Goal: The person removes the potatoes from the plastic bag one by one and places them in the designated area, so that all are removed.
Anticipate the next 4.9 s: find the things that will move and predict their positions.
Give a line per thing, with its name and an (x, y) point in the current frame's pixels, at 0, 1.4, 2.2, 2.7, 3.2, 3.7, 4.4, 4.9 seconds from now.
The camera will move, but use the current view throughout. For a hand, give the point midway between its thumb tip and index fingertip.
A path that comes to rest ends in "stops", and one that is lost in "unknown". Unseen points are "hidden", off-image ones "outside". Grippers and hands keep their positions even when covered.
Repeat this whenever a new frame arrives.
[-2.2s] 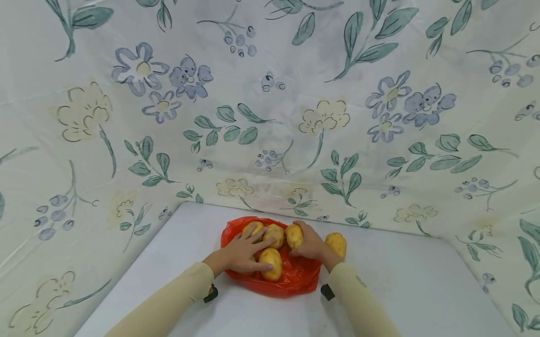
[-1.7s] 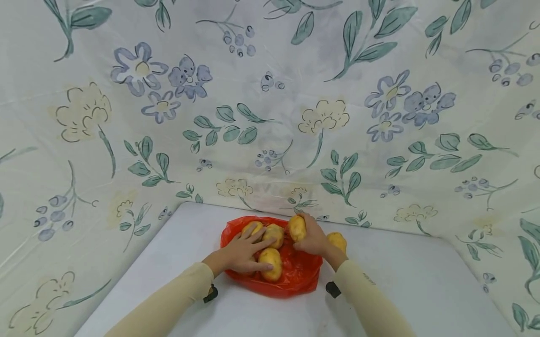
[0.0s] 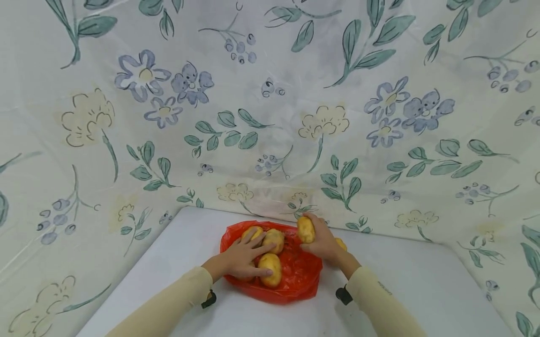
yellow potato: (306, 229) (348, 223) (360, 236) (359, 250) (357, 254) stops
right hand: (288, 228) (329, 222) (340, 234) (338, 246) (336, 251) (334, 252) (338, 253) (341, 254)

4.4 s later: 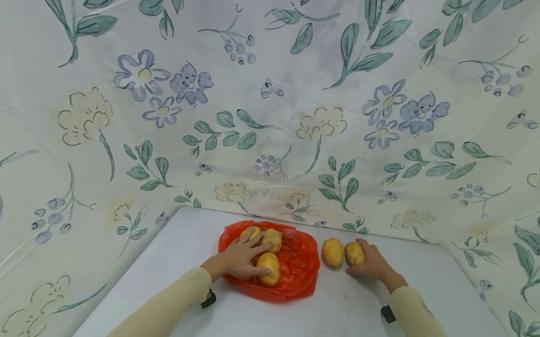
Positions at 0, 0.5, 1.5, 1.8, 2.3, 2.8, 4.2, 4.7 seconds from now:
right hand: (335, 253) (338, 254) (338, 253) (353, 246) (374, 242) (372, 240) (313, 233) (288, 243)

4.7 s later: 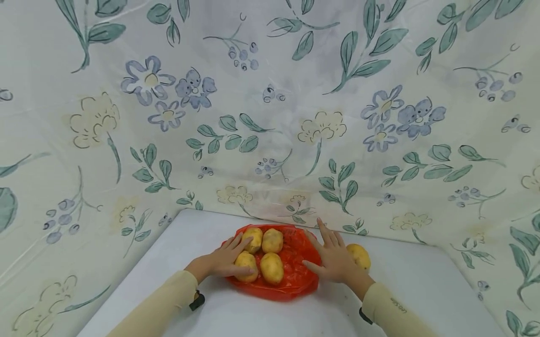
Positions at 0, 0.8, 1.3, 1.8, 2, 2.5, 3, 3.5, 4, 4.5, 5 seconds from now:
right hand: (290, 244) (275, 254) (272, 255) (270, 258) unknown

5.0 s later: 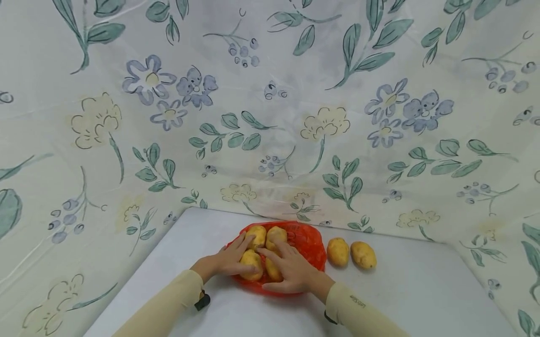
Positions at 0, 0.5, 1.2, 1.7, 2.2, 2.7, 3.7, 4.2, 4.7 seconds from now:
yellow potato: (275, 268) (275, 267) (278, 268) (279, 270) (279, 272) (280, 274) (279, 272) (282, 266) (289, 261)
right hand: (248, 264) (249, 266) (255, 265) (255, 269) (255, 271) (258, 273) (257, 277) (262, 268) (266, 261)

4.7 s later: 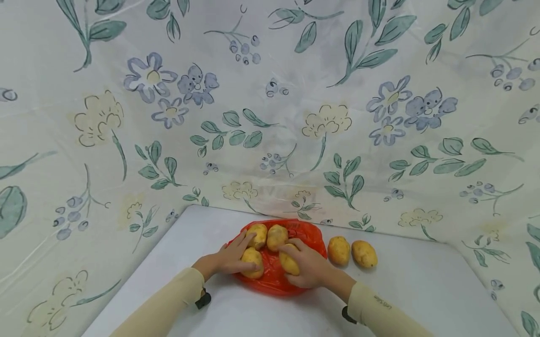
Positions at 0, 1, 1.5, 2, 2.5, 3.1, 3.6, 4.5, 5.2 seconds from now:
yellow potato: (289, 259) (308, 244) (318, 237) (330, 235) (340, 237) (350, 234) (362, 233) (382, 236) (390, 250)
right hand: (266, 259) (286, 243) (297, 234) (309, 233) (318, 232) (329, 231) (341, 229) (361, 233) (371, 247)

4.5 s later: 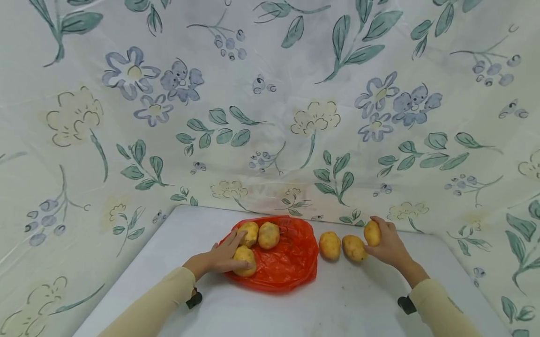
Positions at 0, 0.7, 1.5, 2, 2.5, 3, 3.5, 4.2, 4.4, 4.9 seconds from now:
yellow potato: (372, 234) (380, 247) (376, 253) stops
right hand: (352, 231) (362, 245) (358, 251) stops

